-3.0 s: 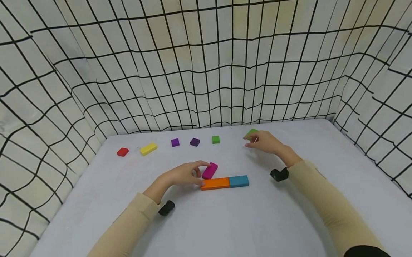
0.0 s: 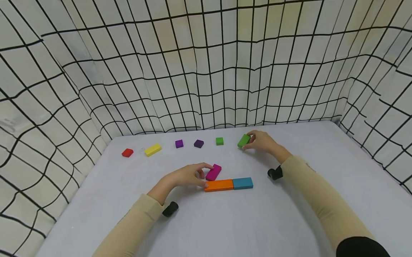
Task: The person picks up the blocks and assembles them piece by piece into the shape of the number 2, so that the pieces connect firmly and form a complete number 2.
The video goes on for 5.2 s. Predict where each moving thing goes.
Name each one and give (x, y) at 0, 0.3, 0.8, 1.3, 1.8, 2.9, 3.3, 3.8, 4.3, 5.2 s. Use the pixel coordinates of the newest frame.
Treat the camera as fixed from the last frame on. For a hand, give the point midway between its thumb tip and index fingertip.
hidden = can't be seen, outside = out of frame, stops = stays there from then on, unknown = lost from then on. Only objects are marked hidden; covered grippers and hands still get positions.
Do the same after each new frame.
long green block: (244, 141) (243, 141) (239, 145) (235, 148) (233, 151) (224, 156) stops
right hand: (237, 141) (235, 141) (232, 145) (229, 148) (226, 151) (217, 157) stops

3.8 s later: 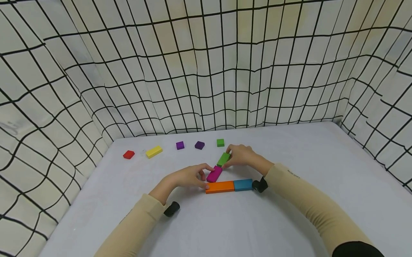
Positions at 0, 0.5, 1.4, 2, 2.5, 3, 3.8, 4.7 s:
right hand: (217, 160) (217, 160) (217, 160) (216, 161) (216, 161) (216, 161) (217, 161) (219, 148)

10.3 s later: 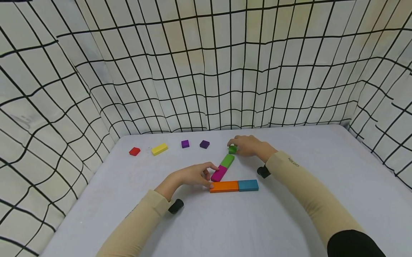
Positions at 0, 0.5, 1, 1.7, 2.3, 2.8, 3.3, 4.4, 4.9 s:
left hand: (208, 178) (208, 178) (208, 178) (208, 178) (208, 178) (208, 178) (207, 176) (194, 154) (191, 145)
right hand: (224, 149) (223, 150) (223, 151) (222, 151) (223, 151) (222, 151) (223, 150) (228, 156) (228, 166)

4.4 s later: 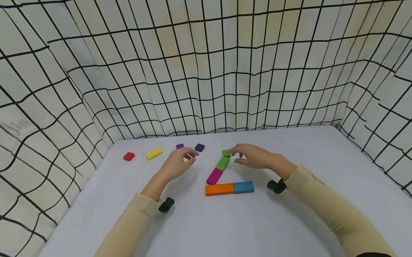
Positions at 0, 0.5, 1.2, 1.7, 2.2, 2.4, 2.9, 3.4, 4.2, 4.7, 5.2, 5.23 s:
dark purple square block: (200, 148) (200, 148) (200, 148) (200, 148) (200, 148) (200, 147) (200, 146) (200, 146) (202, 146) (204, 145) (208, 143) (208, 144)
left hand: (189, 157) (186, 148) (186, 144) (187, 145) (190, 145) (191, 145) (192, 146) (192, 146) (194, 146) (196, 145) (200, 144) (200, 143)
right hand: (223, 158) (223, 168) (220, 177) stops

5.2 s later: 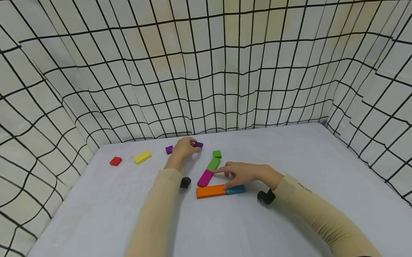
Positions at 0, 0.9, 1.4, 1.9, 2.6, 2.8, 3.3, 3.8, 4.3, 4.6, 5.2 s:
dark purple square block: (198, 145) (204, 145) (207, 145) (206, 145) (209, 146) (209, 146) (211, 147) stops
left hand: (190, 145) (196, 145) (198, 146) (198, 145) (201, 146) stops

